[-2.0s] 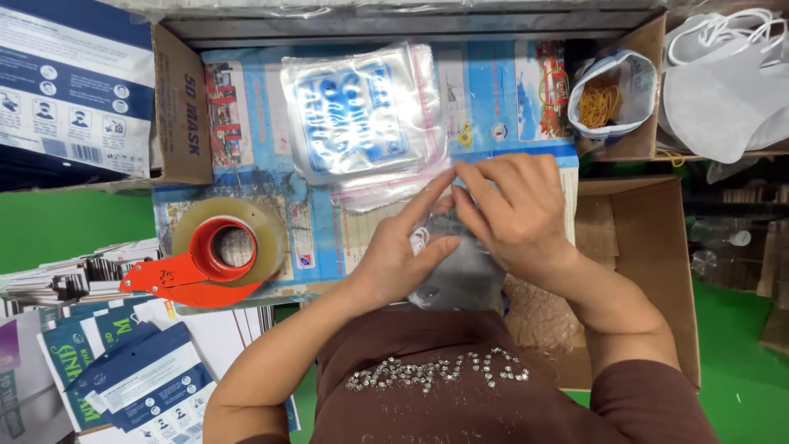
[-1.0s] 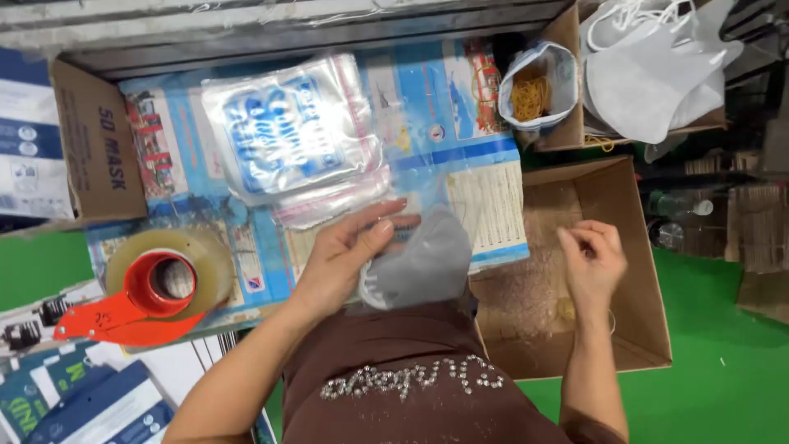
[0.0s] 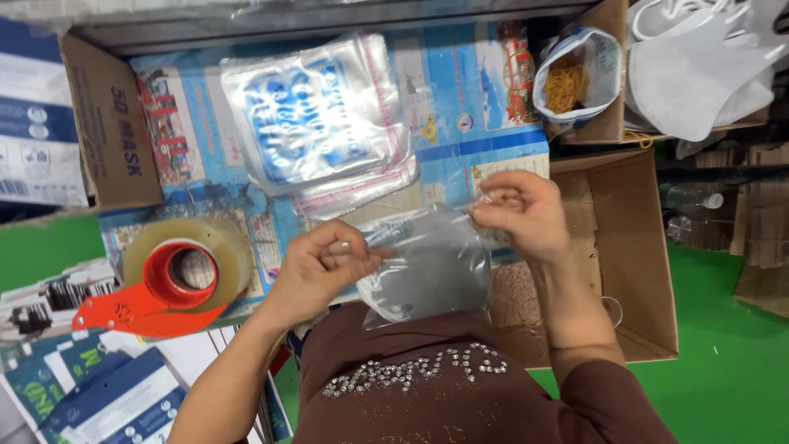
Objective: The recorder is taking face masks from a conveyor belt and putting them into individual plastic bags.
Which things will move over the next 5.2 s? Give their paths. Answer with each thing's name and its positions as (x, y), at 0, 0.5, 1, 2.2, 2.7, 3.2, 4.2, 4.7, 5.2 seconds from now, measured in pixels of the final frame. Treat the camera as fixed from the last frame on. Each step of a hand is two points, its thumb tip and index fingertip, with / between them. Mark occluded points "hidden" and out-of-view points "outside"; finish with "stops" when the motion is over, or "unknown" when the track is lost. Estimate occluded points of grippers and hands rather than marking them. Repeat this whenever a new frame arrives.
clear bag of grey masks: (427, 269) outside outside hidden hidden hidden hidden hidden hidden
stack of grey face masks: hidden outside outside (412, 233) (407, 295) (463, 152) (421, 187) (396, 250) (396, 245)
clear plastic bag: hidden hidden hidden hidden hidden (320, 141) (311, 213) (381, 258) (403, 252)
left hand: (367, 263)/(361, 254) (223, 109)/(200, 80) (289, 203)/(279, 176) (383, 290)/(395, 267) (400, 290)/(400, 241) (362, 185)/(353, 159) (350, 231)/(317, 176) (399, 293)/(398, 234) (404, 269)/(395, 243)
right hand: (478, 212)/(477, 191) outside outside (419, 282)/(429, 247) (409, 270)/(406, 241) (427, 195)/(429, 157) (405, 225)/(405, 203) (403, 267)/(390, 234) (425, 245)/(420, 230)

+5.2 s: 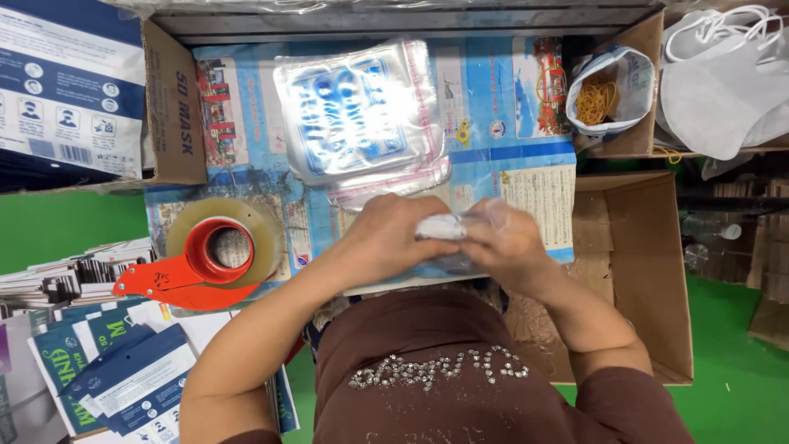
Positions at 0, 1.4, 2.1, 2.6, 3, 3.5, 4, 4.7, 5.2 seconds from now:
stack of grey face masks: (444, 234) (452, 291) (475, 256) (495, 275) (478, 310) (475, 252) outside outside outside
clear plastic bag: (450, 242) (452, 285) (474, 250) (492, 270) (476, 310) (474, 252) outside outside outside
left hand: (452, 258)/(443, 232) (448, 271)/(442, 188) (449, 220)/(466, 207) (456, 234)/(475, 212) (408, 262)/(429, 258) (412, 244)/(415, 234) (332, 75)/(315, 44) (460, 233)/(464, 226) (456, 230)/(459, 225)
right hand: (469, 237)/(467, 222) (454, 205)/(454, 182) (631, 279)/(630, 290) (538, 239)/(531, 221) (521, 248)/(517, 245) (512, 200)/(519, 178) (471, 187)/(464, 175) (468, 156)/(476, 135) outside

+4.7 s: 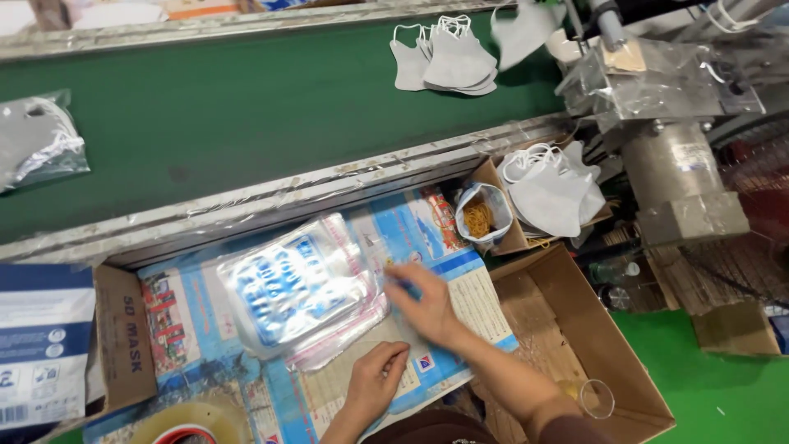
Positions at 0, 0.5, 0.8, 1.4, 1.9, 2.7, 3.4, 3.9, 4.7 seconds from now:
stack of grey face masks: (454, 59) (414, 53) (393, 48) (358, 370) (377, 353) (383, 394) (384, 390) (355, 255) (384, 354)
clear plastic bag: hidden hidden hidden hidden hidden hidden hidden (269, 291) (333, 391)
left hand: (404, 355)/(405, 347) (400, 354)/(401, 348) (398, 355)/(398, 349) (361, 386)/(340, 352) (337, 414)/(358, 368) (371, 409)/(374, 375) (366, 376)/(371, 354) (308, 277)/(305, 276) (367, 387)/(361, 358)
right hand: (385, 289)/(386, 271) (376, 81)/(407, 24) (414, 76)/(410, 54) (387, 389)/(373, 321) (392, 387)/(382, 346) (390, 389)/(374, 346) (396, 368)/(376, 338) (356, 282)/(358, 255) (381, 384)/(364, 354)

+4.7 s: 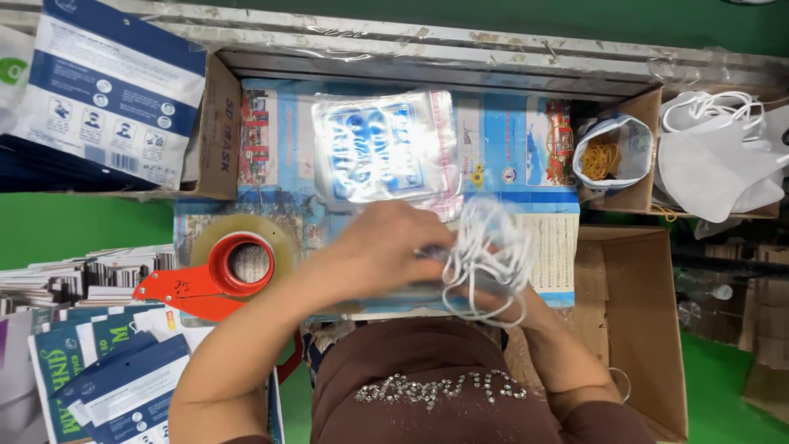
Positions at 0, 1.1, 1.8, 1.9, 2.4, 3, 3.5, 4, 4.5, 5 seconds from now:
stack of grey face masks: (475, 259) (442, 267) (456, 305) (479, 301) (468, 308) (466, 321) (456, 292) (465, 290) (463, 337) (457, 302)
clear plastic bag: (413, 269) (447, 258) (458, 296) (480, 295) (469, 302) (468, 315) (458, 285) (466, 284) (464, 335) (457, 302)
left hand: (447, 281)/(451, 252) (447, 240)/(455, 217) (465, 280)/(468, 222) (482, 266)/(486, 204) (473, 271)/(474, 198) (479, 280)/(483, 208) (457, 263)/(453, 204) (461, 247)/(479, 229) (424, 278)/(442, 277) (420, 278)/(415, 270)
right hand: (449, 283)/(445, 249) (478, 245)/(480, 231) (564, 236)/(569, 217) (552, 248)/(566, 229) (491, 226)/(497, 206) (496, 235)/(502, 218) (700, 254)/(689, 264) (573, 301)/(579, 292) (518, 283)/(513, 276) (520, 273)/(531, 253)

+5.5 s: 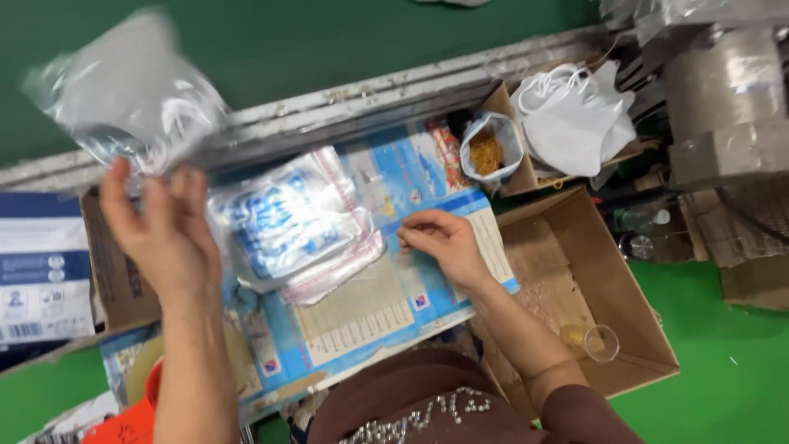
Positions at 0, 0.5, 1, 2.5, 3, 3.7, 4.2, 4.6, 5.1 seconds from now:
stack of grey face masks: (129, 96) outside stops
clear plastic bag: (126, 96) outside stops
stack of grey face masks: (456, 2) (456, 2) outside (368, 319) (396, 353) (360, 177) (372, 235) (363, 295) (335, 306)
clear plastic bag: hidden hidden hidden hidden hidden (268, 212) (263, 263) (300, 332) (340, 309)
left hand: (186, 188)/(156, 171) (380, 295)/(385, 285) (351, 281)/(329, 245) (374, 333)/(367, 304) (382, 346)/(387, 320) (315, 201)/(301, 191) (332, 271)/(329, 262) (345, 317)/(335, 275) (371, 315)/(357, 282)
right hand: (413, 233)/(409, 218) outside outside (379, 323)/(370, 274) (386, 330)/(371, 289) (360, 201)/(361, 173) (372, 246)/(375, 219) (380, 320)/(369, 298) (382, 304)/(373, 295)

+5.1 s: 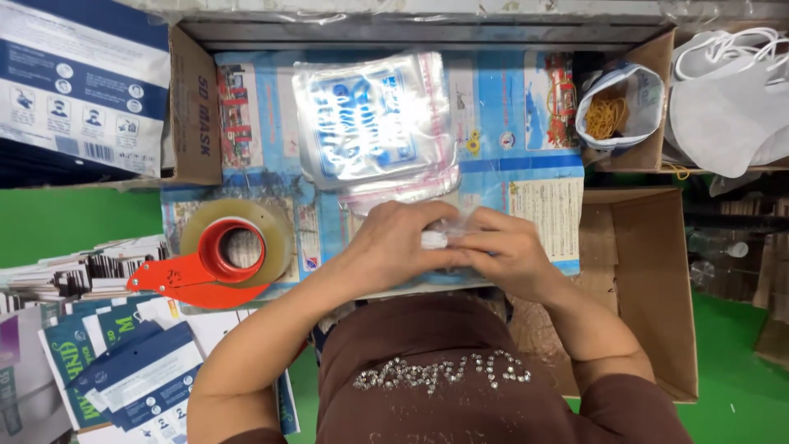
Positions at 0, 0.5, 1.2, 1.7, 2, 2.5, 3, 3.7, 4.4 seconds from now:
stack of grey face masks: (441, 241) (451, 238) (446, 252) (460, 258) (479, 269) (471, 307) (467, 280) outside outside
clear plastic bag: (444, 244) (460, 232) (446, 245) (461, 251) (480, 262) (470, 307) (467, 280) outside outside
left hand: (464, 261)/(453, 222) (453, 236)/(441, 225) (440, 241)/(434, 178) (454, 226)/(465, 205) (476, 226)/(490, 212) (418, 259)/(434, 258) (417, 263)/(418, 256) (461, 192)/(468, 183) (488, 257)/(492, 247)
right hand: (463, 252)/(456, 241) (507, 199)/(515, 189) (447, 194)/(445, 174) (658, 297)/(651, 303) (573, 272)/(583, 249) (522, 260)/(515, 258) (516, 236)/(520, 217) (525, 87)/(527, 70) outside

